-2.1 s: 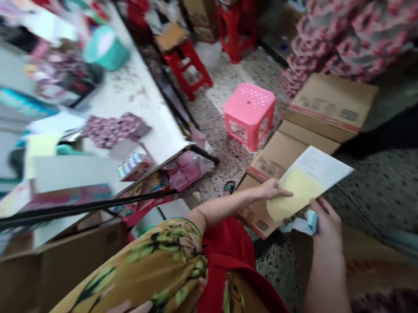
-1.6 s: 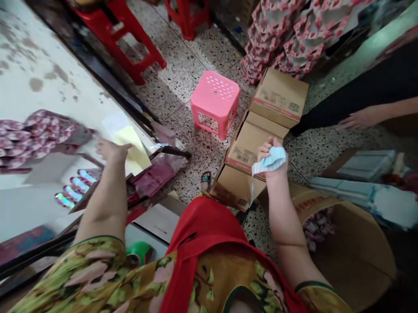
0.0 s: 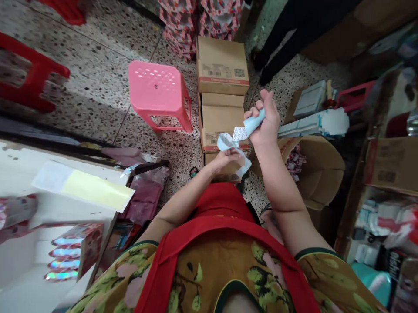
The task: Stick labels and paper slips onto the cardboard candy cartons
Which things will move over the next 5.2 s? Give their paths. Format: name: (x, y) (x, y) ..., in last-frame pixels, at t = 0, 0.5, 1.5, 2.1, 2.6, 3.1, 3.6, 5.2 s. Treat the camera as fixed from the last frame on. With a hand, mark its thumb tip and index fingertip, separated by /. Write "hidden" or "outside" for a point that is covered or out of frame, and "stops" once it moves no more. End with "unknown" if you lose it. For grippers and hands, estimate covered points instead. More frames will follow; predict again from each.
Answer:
long blue-backed label strip: (240, 136) (260, 149) (254, 182) (256, 180) (242, 173) (235, 162) (248, 164) (277, 152)
left hand: (243, 158)/(242, 150) (225, 156)/(230, 158) (252, 175)/(245, 176) (249, 178)/(241, 179) (243, 175)/(236, 178) (205, 163)/(199, 165) (207, 170)/(203, 167) (254, 158)/(251, 158)
right hand: (272, 92)/(261, 94) (310, 128)/(303, 130) (261, 171)/(249, 185) (258, 164)/(254, 164) (245, 160)/(236, 172) (275, 147)/(274, 152) (291, 130)/(275, 133) (298, 140)/(300, 136)

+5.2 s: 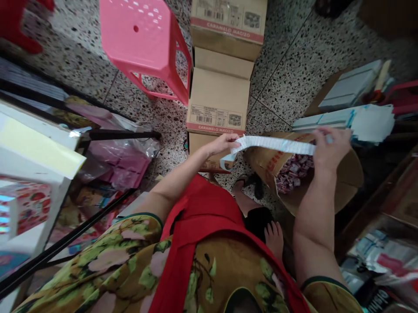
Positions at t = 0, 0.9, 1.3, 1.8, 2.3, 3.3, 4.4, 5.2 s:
long blue-backed label strip: (274, 144) (233, 161) (232, 158) (234, 146) (226, 135) (218, 124) (232, 141) (226, 158)
left hand: (243, 147)/(240, 146) (213, 141)/(215, 146) (215, 150)/(213, 151) (198, 107)/(198, 109) (201, 108)/(199, 111) unknown
right hand: (308, 133)/(312, 127) (223, 154)/(224, 154) (224, 151)/(224, 153) (213, 121)/(212, 118) (207, 112)/(208, 115) (210, 121)/(211, 125) (209, 124)/(211, 127) (209, 157)/(212, 157)

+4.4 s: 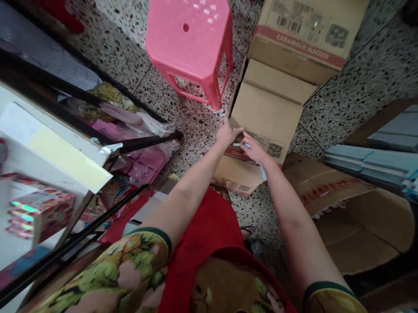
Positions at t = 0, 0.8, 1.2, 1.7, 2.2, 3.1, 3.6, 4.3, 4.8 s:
long blue-backed label strip: (262, 171) (252, 190) (254, 190) hidden hidden (248, 189) (256, 206) outside (292, 216)
small white sticker label: hidden (231, 183) (216, 188) (220, 173) hidden hidden (214, 204) hidden hidden
left hand: (239, 128)/(228, 116) (233, 179)/(231, 180) (215, 185)/(216, 188) (219, 170)/(220, 171) (220, 170)/(221, 171) (218, 170)/(215, 164) (238, 207)/(244, 184) (241, 262)/(241, 236) (257, 185)/(265, 159)
right hand: (239, 146)/(241, 149) (233, 184)/(235, 183) (230, 188)/(228, 182) (231, 177)/(228, 169) (233, 179)/(225, 171) (228, 182)/(222, 174) (240, 212)/(245, 197) unknown

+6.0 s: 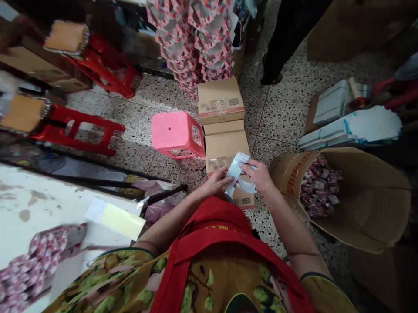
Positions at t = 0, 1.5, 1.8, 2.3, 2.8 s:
long blue-backed label strip: (239, 173) (219, 145) (221, 149) (225, 152) (224, 152)
small white sticker label: hidden (217, 126) (216, 125) (214, 109) (214, 109)
left hand: (235, 177)/(232, 173) (210, 124)/(212, 125) (214, 122)/(213, 127) (212, 109)/(212, 111) (211, 108)/(212, 111)
right hand: (240, 165)/(238, 165) (221, 121)/(223, 131) (216, 121)/(219, 126) (218, 111)/(218, 106) (216, 111)/(216, 109)

